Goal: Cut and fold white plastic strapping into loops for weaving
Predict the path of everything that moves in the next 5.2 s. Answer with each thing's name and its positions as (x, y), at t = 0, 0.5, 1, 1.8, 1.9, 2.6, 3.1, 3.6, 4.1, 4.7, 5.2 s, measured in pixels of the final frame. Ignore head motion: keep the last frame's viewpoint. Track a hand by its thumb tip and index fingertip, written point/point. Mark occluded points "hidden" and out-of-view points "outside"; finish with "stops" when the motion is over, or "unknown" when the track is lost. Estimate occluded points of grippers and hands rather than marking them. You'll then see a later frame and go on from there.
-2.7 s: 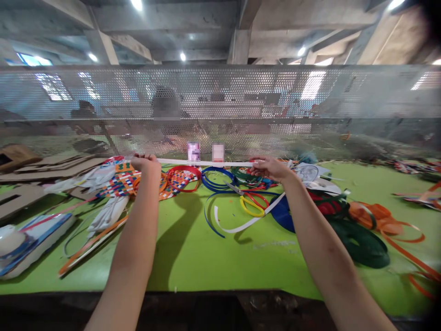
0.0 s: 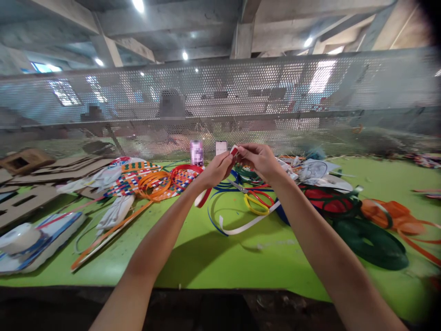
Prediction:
bundle of white plastic straps: (200, 198) (202, 195) (197, 195) (219, 195) (206, 199) (212, 197) (227, 162) (224, 176) (228, 184) (220, 183) (220, 185)
short red plastic strap: (206, 196) (203, 195) (201, 195) (226, 190) (214, 196) (220, 195) (208, 196) hidden hidden (162, 215) (162, 215)
left hand: (236, 155)/(231, 165) (238, 157)/(234, 169) (237, 158)/(235, 166) (234, 149)/(237, 154) (234, 151)/(235, 157) (233, 152)/(230, 138) (213, 140)/(216, 145) (233, 148)/(236, 148) (235, 148)/(239, 156) (235, 148)/(234, 161) (233, 148)/(235, 158)
right hand: (237, 150)/(234, 151) (241, 152)/(241, 154) (237, 154)/(236, 154) (239, 148)/(237, 145) (238, 148)/(236, 144) (236, 147)/(237, 144) (249, 137)/(250, 132) (245, 140)/(247, 136) (243, 142)/(245, 138) (240, 142)/(242, 138) (239, 141)/(241, 134)

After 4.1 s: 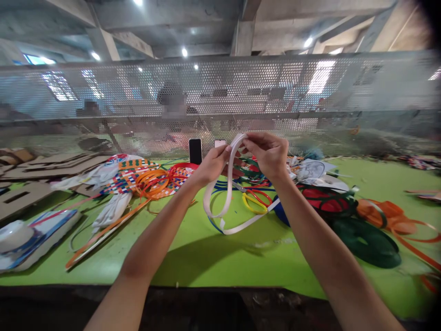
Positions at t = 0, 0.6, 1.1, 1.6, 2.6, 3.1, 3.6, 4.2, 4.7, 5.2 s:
bundle of white plastic straps: (227, 182) (219, 181) (219, 183) (221, 182) (222, 184) (222, 184) (223, 184) (224, 170) (237, 142) (229, 157)
right hand: (243, 141)/(244, 137) (240, 141)/(242, 136) (239, 140)/(241, 132) (238, 141)/(244, 132) (237, 143)/(240, 134) (236, 144)/(239, 136) (236, 144)/(240, 136) (235, 141)/(242, 132) (236, 139)/(245, 134) (226, 158)/(234, 153)

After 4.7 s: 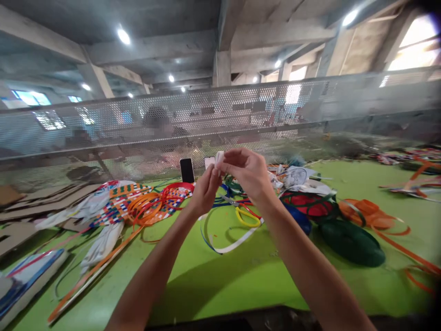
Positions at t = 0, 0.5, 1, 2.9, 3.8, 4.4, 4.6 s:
bundle of white plastic straps: (218, 163) (214, 175) (214, 233) (218, 241) stops
left hand: (218, 167)/(219, 177) (215, 182)/(218, 189) (225, 205)/(227, 214) (217, 204)/(223, 212) (221, 203)/(224, 212) stops
right hand: (215, 162)/(225, 155) (211, 177)/(219, 171) (224, 200)/(227, 203) (222, 202)/(224, 200) (222, 202)/(225, 199) stops

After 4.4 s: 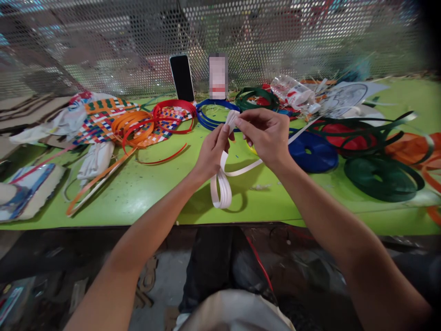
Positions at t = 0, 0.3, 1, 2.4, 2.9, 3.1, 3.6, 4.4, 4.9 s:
bundle of white plastic straps: (222, 170) (221, 170) (221, 170) (222, 171) (222, 171) (222, 171) (219, 170) (205, 177) (205, 177)
left hand: (229, 123)/(233, 141) (230, 123)/(232, 141) (232, 124)/(229, 144) (233, 125)/(229, 145) (233, 128)/(231, 146) (233, 129)/(231, 146) (232, 127)/(228, 145) stops
right hand: (235, 120)/(237, 120) (236, 119)/(238, 119) (236, 120)/(237, 120) (234, 122)/(238, 122) (234, 123)/(241, 124) (234, 125)/(241, 125) (235, 126)/(235, 122) (237, 134)/(238, 128) (235, 136)/(238, 130)

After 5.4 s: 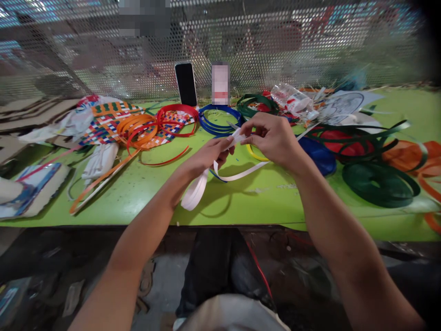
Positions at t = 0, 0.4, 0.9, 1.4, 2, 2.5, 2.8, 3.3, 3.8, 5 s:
bundle of white plastic straps: (203, 178) (212, 174) (216, 173) (218, 172) (215, 174) (215, 174) (216, 174) (217, 174) (221, 170) (226, 169)
left hand: (238, 133)/(230, 152) (231, 130)/(230, 147) (231, 130)/(230, 144) (230, 130)/(228, 144) (230, 129)/(233, 141) (232, 131)/(234, 141) (233, 132)/(235, 143) (232, 133)/(234, 144) (228, 128)/(232, 137) (235, 132)/(238, 141)
right hand: (239, 139)/(241, 136) (236, 134)/(241, 126) (236, 130)/(240, 124) (236, 129)/(240, 123) (236, 128)/(241, 123) (239, 127)/(241, 122) (239, 128)/(241, 121) (240, 126)/(243, 122) (238, 127)/(240, 126) (240, 126)/(245, 125)

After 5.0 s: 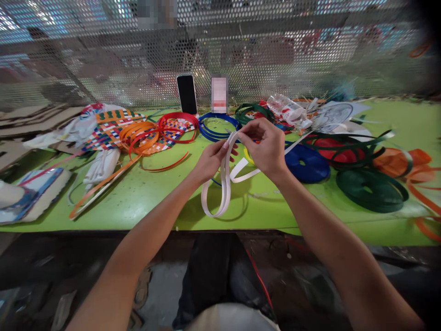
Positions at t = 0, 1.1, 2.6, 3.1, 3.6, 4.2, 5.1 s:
right hand: (238, 134)/(242, 133) (237, 134)/(243, 134) (236, 137)/(237, 132) (234, 139)/(240, 132) (237, 139)/(244, 136) (232, 142)/(238, 137) (232, 143)/(239, 140)

